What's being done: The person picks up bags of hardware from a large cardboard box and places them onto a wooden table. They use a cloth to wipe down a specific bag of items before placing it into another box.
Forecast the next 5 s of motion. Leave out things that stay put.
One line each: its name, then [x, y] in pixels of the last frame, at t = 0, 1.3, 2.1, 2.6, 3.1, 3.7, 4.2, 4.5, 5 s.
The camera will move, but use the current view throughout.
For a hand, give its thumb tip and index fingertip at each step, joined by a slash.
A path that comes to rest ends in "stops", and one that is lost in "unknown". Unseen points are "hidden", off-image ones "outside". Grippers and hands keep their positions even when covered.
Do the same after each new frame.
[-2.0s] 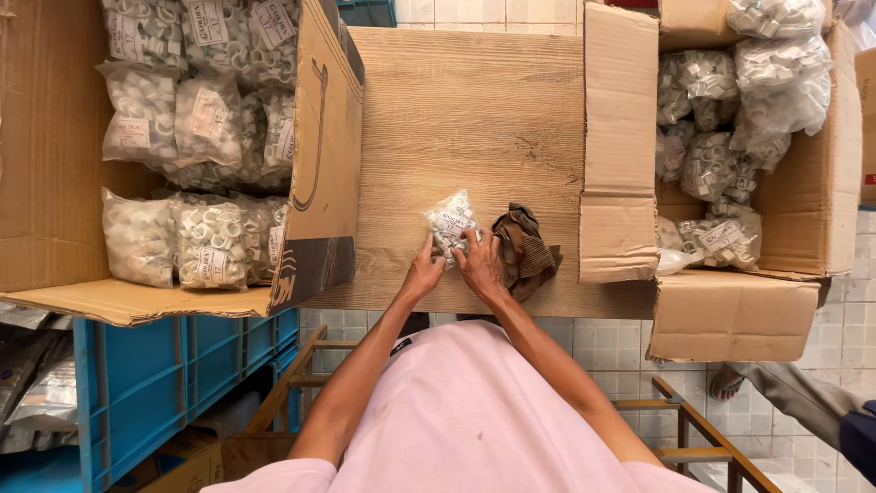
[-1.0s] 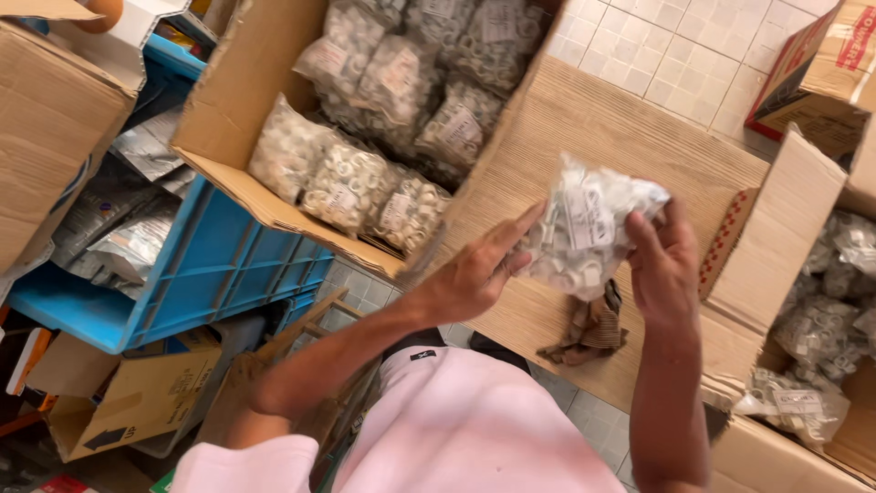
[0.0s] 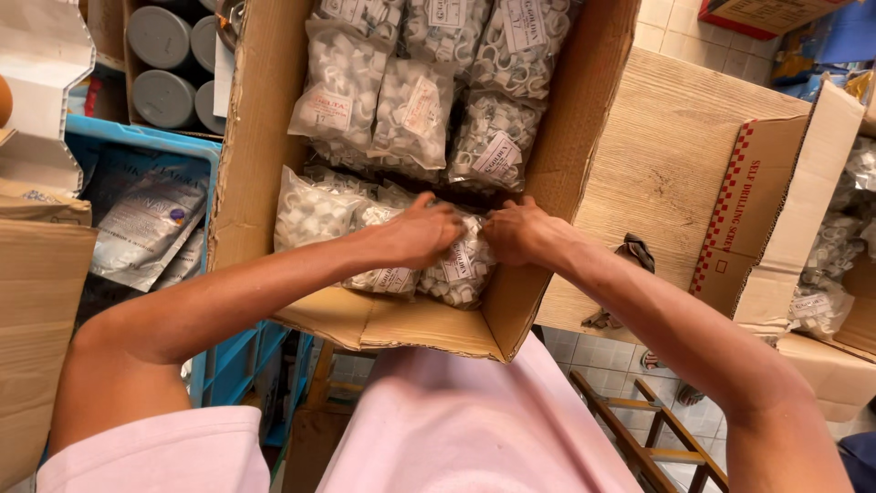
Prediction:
clear bag of white clips with label: [458, 257] hidden hidden hidden hidden [489, 274] stops
small clear bag of white clips with label: [835, 249] [835, 249] [831, 246] [856, 274] outside [622, 307] [586, 267] [590, 262] [594, 267]
left hand: [449, 262]/[454, 243] [714, 335]/[735, 316] [807, 247]/[844, 230] [802, 290]/outside outside [620, 329]/[644, 323] [584, 297]/[603, 272] [584, 290]/[609, 266] [587, 289]/[602, 258]
right hand: [504, 247]/[499, 247] [793, 363]/[797, 343] [818, 267]/[842, 258] [875, 282]/[858, 278] outside [631, 310]/[627, 289] [581, 287]/[589, 273] [594, 287]/[596, 273] [636, 278]/[643, 250]

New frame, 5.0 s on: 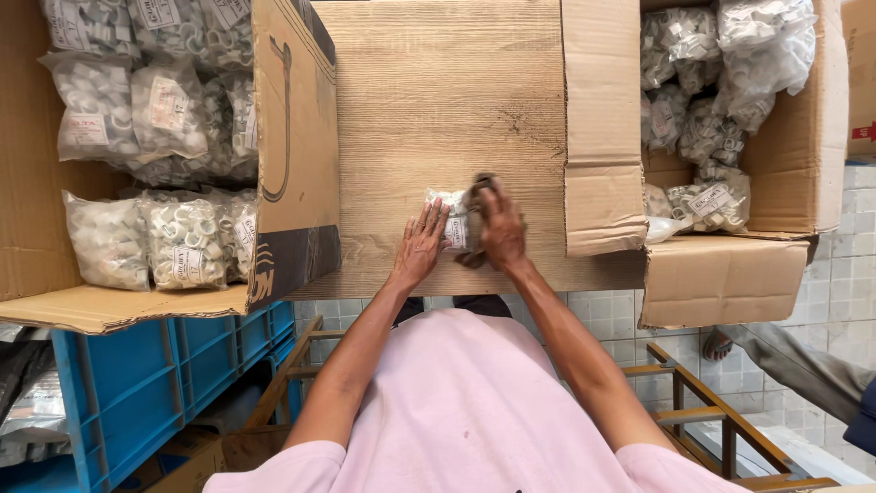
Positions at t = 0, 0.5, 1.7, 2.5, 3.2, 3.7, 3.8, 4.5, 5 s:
brown cloth: [482, 219] [481, 231] [472, 234] [480, 226] [503, 247] [487, 215] [475, 213] [479, 218] [487, 227]
left hand: [449, 244]/[448, 208] [447, 246]/[447, 208] [448, 244]/[446, 209] [448, 243]/[447, 207] [448, 244]/[445, 208] [447, 245]/[445, 208] [447, 245]/[446, 208] [429, 237]/[450, 211] [431, 240]/[444, 207]
right hand: [489, 219]/[479, 188] [476, 237]/[450, 218] [471, 238]/[451, 220] [479, 232]/[464, 218] [498, 248]/[483, 244] [498, 217]/[482, 192] [481, 218]/[456, 199] [488, 224]/[461, 203] [492, 234]/[471, 216]

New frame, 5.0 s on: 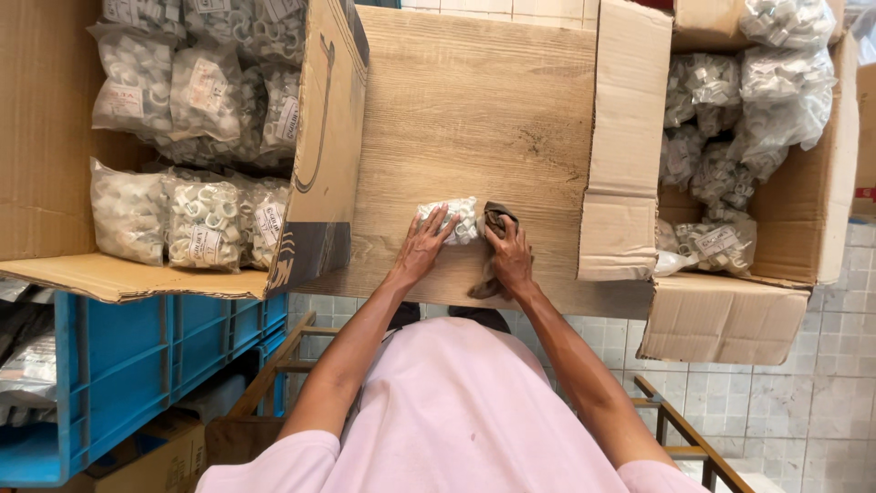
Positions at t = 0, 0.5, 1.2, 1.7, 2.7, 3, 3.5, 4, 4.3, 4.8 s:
brown cloth: [498, 241] [494, 234] [483, 230] [496, 231] [488, 232] [482, 226] [495, 230] [484, 218] [491, 244] [500, 236]
left hand: [441, 248]/[459, 217] [440, 240]/[460, 216] [440, 243]/[461, 218] [438, 242]/[456, 213] [432, 240]/[455, 212] [437, 243]/[455, 212] [429, 238]/[450, 209] [428, 235]/[452, 210] [429, 235]/[454, 210] [455, 251]/[444, 213]
right hand: [503, 248]/[484, 228] [498, 235]/[485, 212] [490, 233]/[471, 209] [501, 230]/[485, 209] [492, 237]/[471, 215] [488, 231]/[467, 214] [503, 228]/[486, 210] [486, 220]/[468, 208] [486, 246]/[470, 242] [504, 244]/[487, 219]

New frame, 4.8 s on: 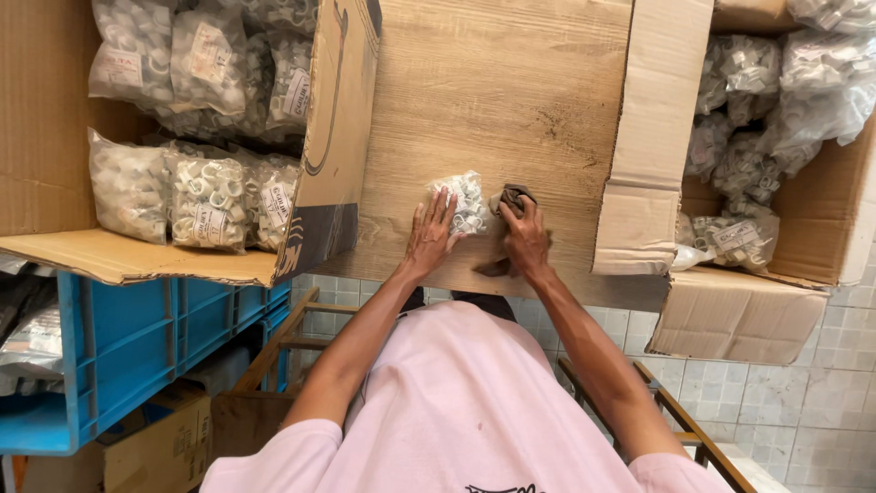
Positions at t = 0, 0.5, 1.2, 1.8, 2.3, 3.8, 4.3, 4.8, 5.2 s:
brown cloth: [513, 222] [501, 212] [492, 215] [496, 210] [493, 206] [496, 222] [504, 226] [498, 217] [489, 223]
right hand: [517, 231]/[501, 204] [507, 219]/[491, 195] [495, 216]/[475, 198] [499, 208]/[481, 189] [495, 207]/[482, 187] [501, 231]/[478, 207] [505, 226]/[490, 210] [488, 212]/[480, 204] [482, 218]/[469, 209]

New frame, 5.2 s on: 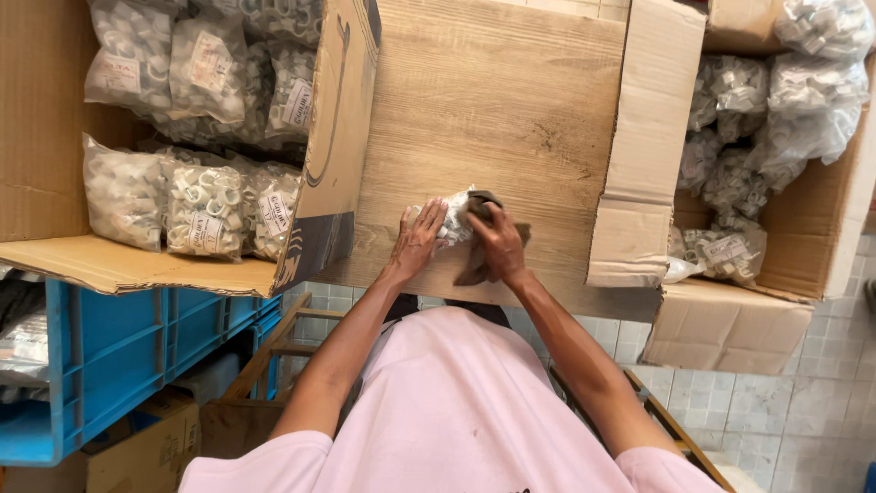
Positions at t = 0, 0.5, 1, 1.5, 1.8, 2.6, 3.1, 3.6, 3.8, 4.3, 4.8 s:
brown cloth: [486, 231] [501, 225] [501, 214] [489, 203] [493, 219] [486, 216] [494, 213] [488, 222] [497, 230] [487, 215] [483, 211]
left hand: [446, 244]/[446, 205] [445, 243]/[446, 205] [446, 243]/[446, 205] [445, 241]/[446, 204] [444, 242]/[447, 205] [446, 242]/[449, 205] [439, 237]/[452, 205] [434, 231]/[456, 204] [434, 222]/[442, 193] [458, 245]/[450, 196] [457, 242]/[447, 194]
right hand: [479, 226]/[467, 217] [503, 220]/[493, 206] [501, 206]/[489, 196] [490, 191]/[475, 185] [490, 211]/[478, 201] [481, 210]/[464, 196] [493, 202]/[481, 194] [477, 214]/[468, 205] [489, 222]/[484, 212] [487, 211]/[473, 192] [475, 208]/[460, 195]

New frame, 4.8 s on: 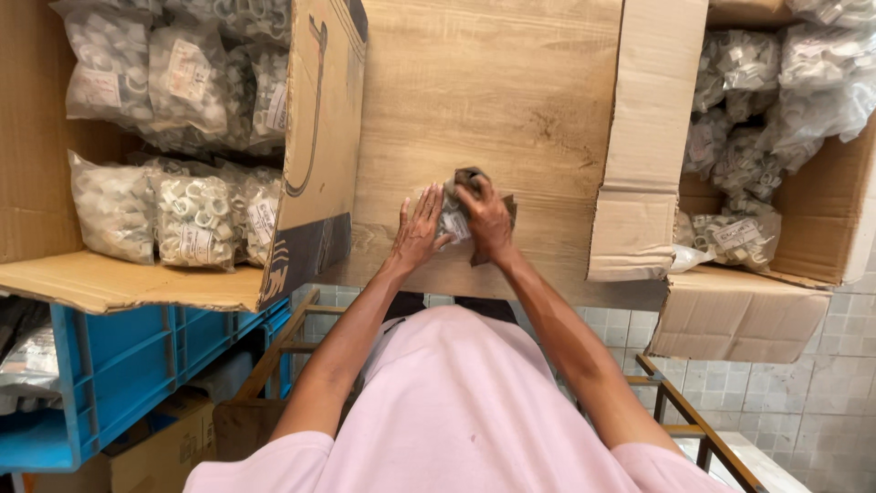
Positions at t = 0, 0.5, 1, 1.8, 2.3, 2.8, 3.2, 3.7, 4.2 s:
brown cloth: [479, 205] [489, 209] [475, 220] [504, 217] [517, 218] [517, 218] [517, 218] [511, 213] [496, 214]
left hand: [455, 238]/[442, 190] [456, 237]/[441, 189] [454, 240]/[441, 189] [449, 249]/[443, 191] [449, 250]/[442, 196] [432, 245]/[430, 194] [446, 244]/[441, 183] [440, 249]/[452, 195] [437, 245]/[451, 197]
right hand: [472, 202]/[455, 190] [482, 208]/[474, 189] [462, 227]/[449, 218] [499, 217]/[487, 207] [448, 233]/[470, 217] [448, 238]/[461, 233] [459, 234]/[481, 199] [498, 217]/[502, 190] [499, 208]/[487, 192]

